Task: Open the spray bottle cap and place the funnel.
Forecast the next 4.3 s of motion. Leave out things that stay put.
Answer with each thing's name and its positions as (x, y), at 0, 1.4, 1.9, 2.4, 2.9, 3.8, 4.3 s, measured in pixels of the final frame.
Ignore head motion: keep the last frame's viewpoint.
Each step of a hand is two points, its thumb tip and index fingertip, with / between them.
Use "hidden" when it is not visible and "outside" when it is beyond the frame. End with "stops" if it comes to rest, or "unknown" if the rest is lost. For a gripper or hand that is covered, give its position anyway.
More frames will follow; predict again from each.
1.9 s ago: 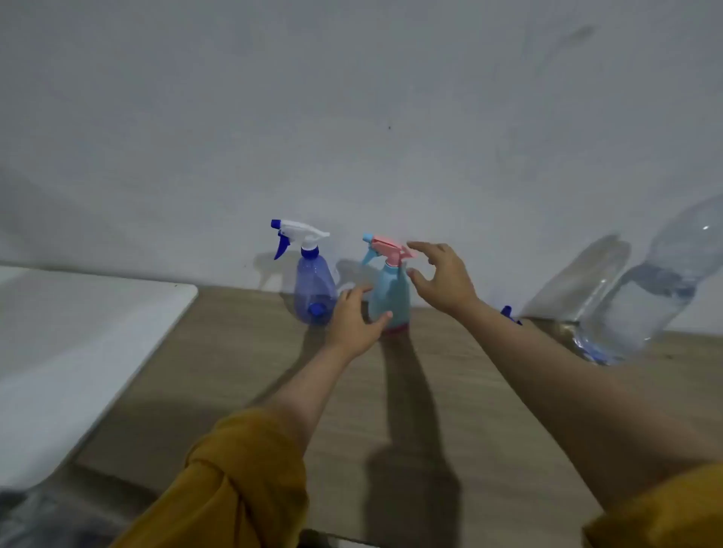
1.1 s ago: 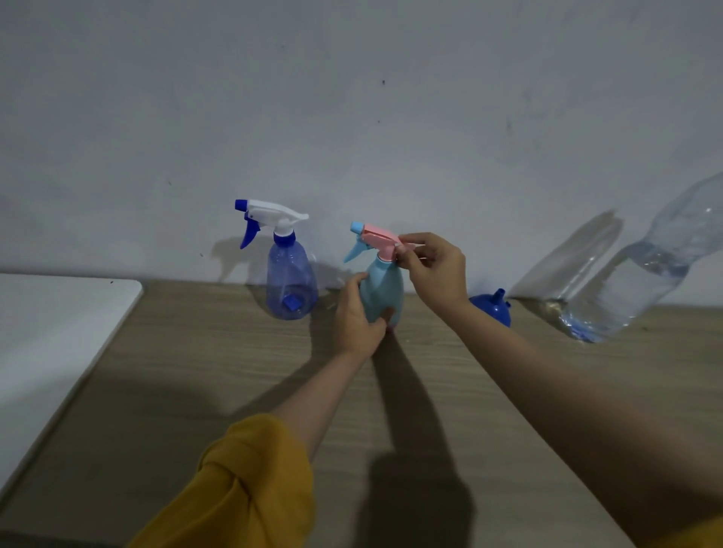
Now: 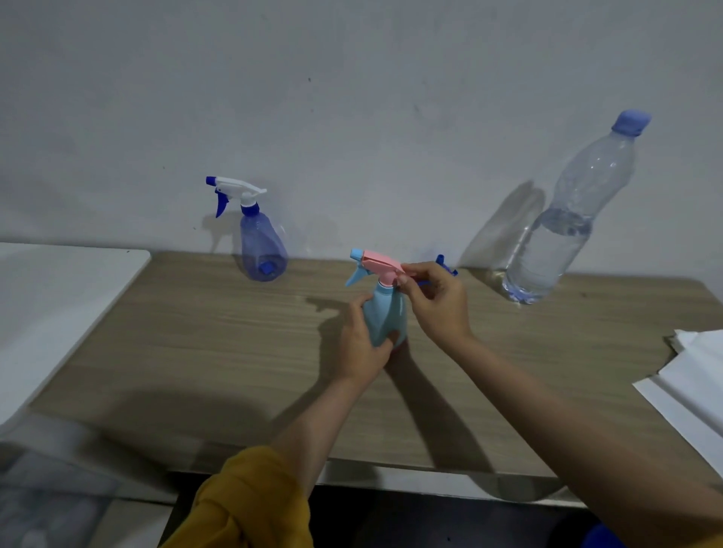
light blue spray bottle body: (386, 316) (381, 319) (380, 321) (382, 319) (380, 315) (367, 323) (368, 322)
pink and blue trigger spray head: (380, 266) (388, 274) (389, 274) (390, 275) (460, 184) (431, 322) (423, 327)
left hand: (397, 336)/(370, 300) (396, 331)/(371, 304) (398, 333)/(369, 303) (405, 336)/(369, 302) (400, 343)/(364, 306) (380, 348)/(344, 308) (381, 347)/(343, 306)
right hand: (398, 277)/(401, 272) (381, 294)/(397, 277) (376, 288)/(397, 280) (382, 289)/(393, 278) (433, 201)/(448, 201) (428, 332)/(447, 339) (444, 292)/(435, 262)

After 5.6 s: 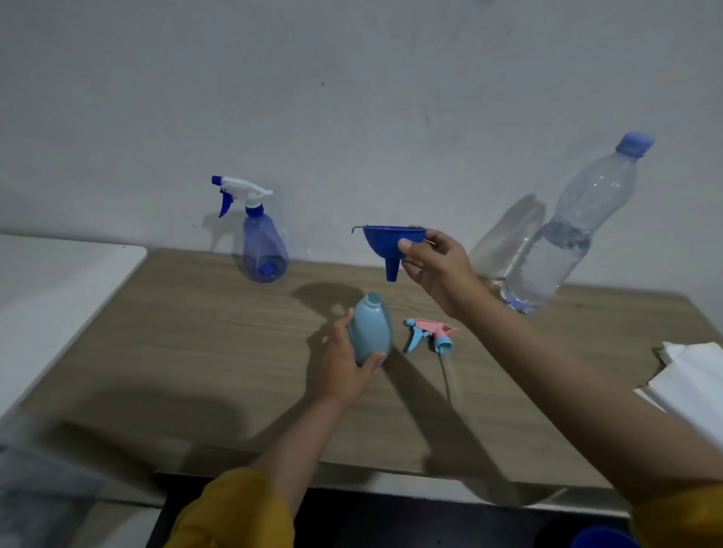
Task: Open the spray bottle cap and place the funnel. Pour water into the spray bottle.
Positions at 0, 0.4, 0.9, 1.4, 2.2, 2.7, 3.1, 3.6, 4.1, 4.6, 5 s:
blue plastic funnel: (393, 244) (378, 265) (367, 281) (376, 281) stops
small blue bottle cap: (635, 144) (635, 144) (635, 144) (635, 144) (635, 144) (635, 144) (637, 144) (640, 143) (649, 140) (685, 118) (664, 267)
left hand: (384, 354)/(349, 312) (380, 353)/(351, 315) (382, 352)/(351, 319) (382, 352)/(350, 316) (382, 354)/(349, 317) (532, 322)/(491, 293) (640, 222)/(580, 176) (632, 207)/(586, 169) (632, 211)/(587, 171) (620, 218)/(583, 177) (614, 219)/(580, 189)
right hand: (398, 248)/(404, 234) (379, 287)/(399, 259) (369, 312)/(392, 263) (366, 293)/(388, 261) (498, 268)/(521, 245) (618, 193)/(636, 174) (627, 145)/(629, 130) (628, 145)/(629, 134) (629, 155)/(627, 127) (666, 135)/(668, 109) (643, 276)/(652, 257)

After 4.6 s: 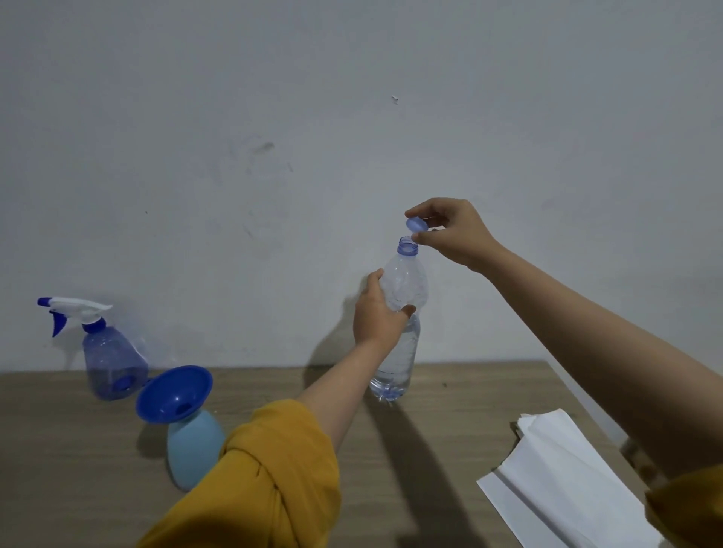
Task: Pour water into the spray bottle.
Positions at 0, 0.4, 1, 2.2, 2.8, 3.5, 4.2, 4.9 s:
large clear water bottle: (399, 321) (398, 318) (392, 359) (369, 415) (309, 412) (289, 486) (302, 468) (316, 473)
small blue bottle cap: (417, 225) (445, 347) (447, 441) (435, 495) stops
left hand: (416, 304)/(383, 272) (411, 305)/(381, 282) (405, 338)/(366, 303) (291, 423)/(261, 384) (173, 439)/(116, 402) (186, 412)/(161, 367) (184, 418)/(164, 368) (183, 420)/(164, 370)
right hand: (414, 238)/(408, 219) (437, 357)/(440, 338) (440, 450)/(440, 430) (346, 418)/(415, 325) (254, 408)/(285, 305) (202, 470)/(195, 357) (212, 457)/(182, 350) (213, 463)/(183, 360)

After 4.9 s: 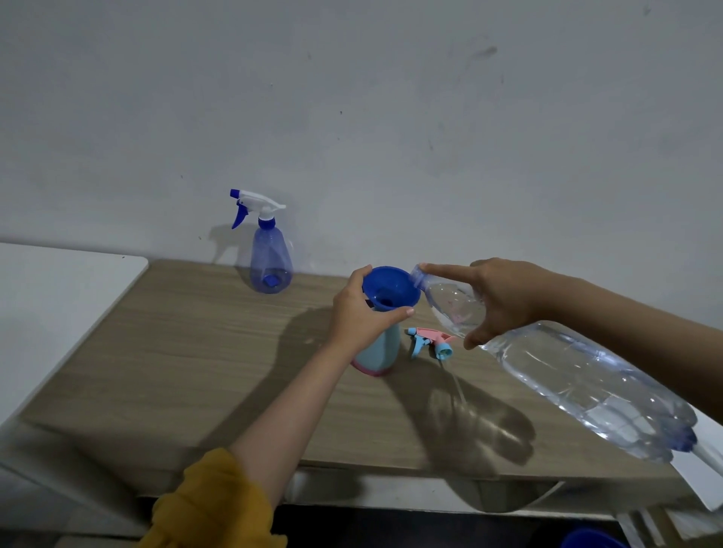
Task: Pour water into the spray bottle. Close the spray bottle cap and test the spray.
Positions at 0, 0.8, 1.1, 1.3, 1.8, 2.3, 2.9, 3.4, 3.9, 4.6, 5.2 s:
blue plastic funnel: (391, 289) (390, 289) (390, 290) (391, 290) (390, 289) (391, 290) (394, 290) (398, 290) (386, 276) (444, 380) (414, 403)
large clear water bottle: (548, 362) (555, 366) (535, 363) (526, 365) (537, 343) (556, 317) (565, 312) stops
left hand: (414, 310)/(375, 267) (414, 309)/(374, 266) (414, 309)/(374, 266) (414, 310)/(373, 267) (413, 309)/(374, 269) (415, 312)/(375, 270) (416, 312)/(370, 261) (400, 335)/(354, 287) (393, 337)/(371, 311) stops
right hand: (462, 344)/(422, 259) (464, 351)/(421, 270) (457, 344)/(427, 255) (459, 341)/(440, 243) (487, 321)/(496, 214) (539, 297)/(617, 221) (556, 307)/(648, 253) (393, 309)/(383, 251) (385, 301)/(361, 244) (423, 395)/(460, 364) (417, 391)/(453, 363)

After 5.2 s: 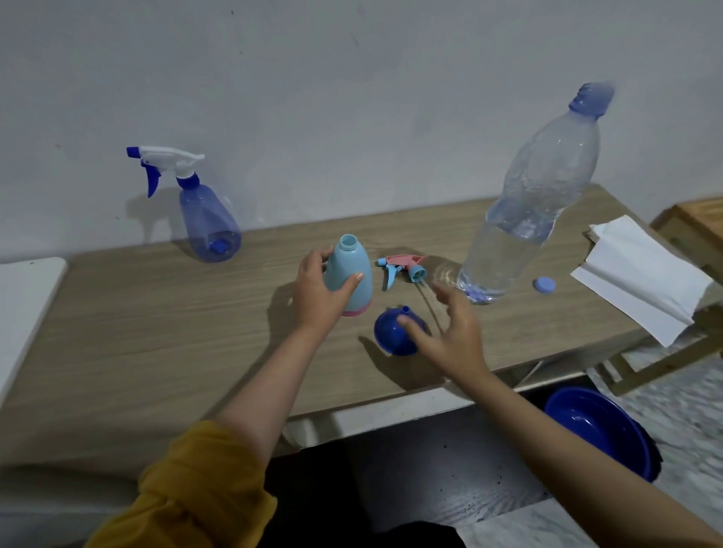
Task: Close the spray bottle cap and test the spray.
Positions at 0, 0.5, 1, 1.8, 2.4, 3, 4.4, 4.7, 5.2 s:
pink and blue trigger spray head: (402, 264) (400, 266) (395, 131) (343, 186) (342, 228) (342, 218) (354, 220) stops
right hand: (399, 320)/(429, 283) (409, 270)/(414, 266) (385, 157)/(412, 135) (340, 208)/(351, 174) (337, 244)/(370, 219) (337, 255)/(354, 237) (337, 249)/(356, 239) stops

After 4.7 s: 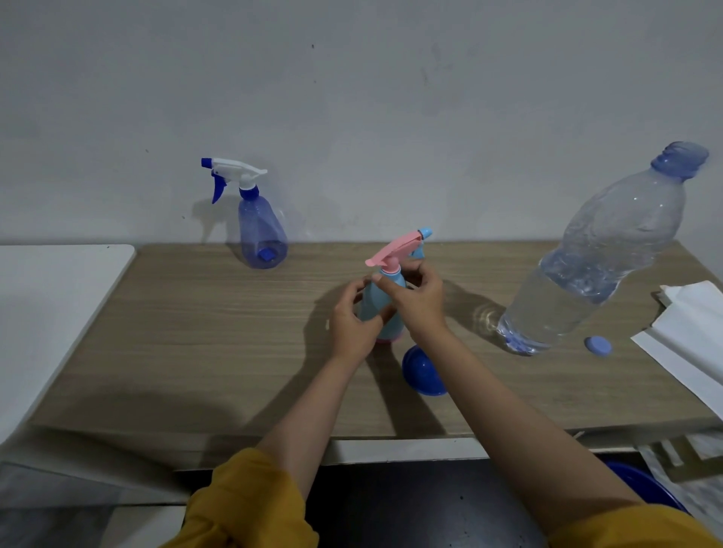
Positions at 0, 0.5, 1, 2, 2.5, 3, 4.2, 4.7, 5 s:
light blue spray bottle body: (382, 307) (380, 306) (379, 307) (383, 310) (360, 371) (367, 420) (358, 358) (346, 234) (354, 224)
pink and blue trigger spray head: (398, 249) (399, 250) (398, 250) (402, 250) (317, 277) (297, 344) (345, 260) (346, 170) (347, 176)
left hand: (397, 303)/(377, 280) (393, 306)/(374, 282) (389, 310)/(373, 286) (374, 332)/(370, 301) (259, 373)/(232, 351) (237, 402)/(188, 371) (375, 391)/(336, 332) (360, 262)/(332, 225) (365, 243)/(338, 219)
right hand: (376, 276)/(392, 266) (375, 274)/(392, 266) (373, 272)/(389, 267) (375, 272)/(421, 249) (305, 316)/(291, 292) (285, 382)/(280, 349) (313, 273)/(326, 245) (334, 163)/(337, 153) (342, 175)/(340, 165)

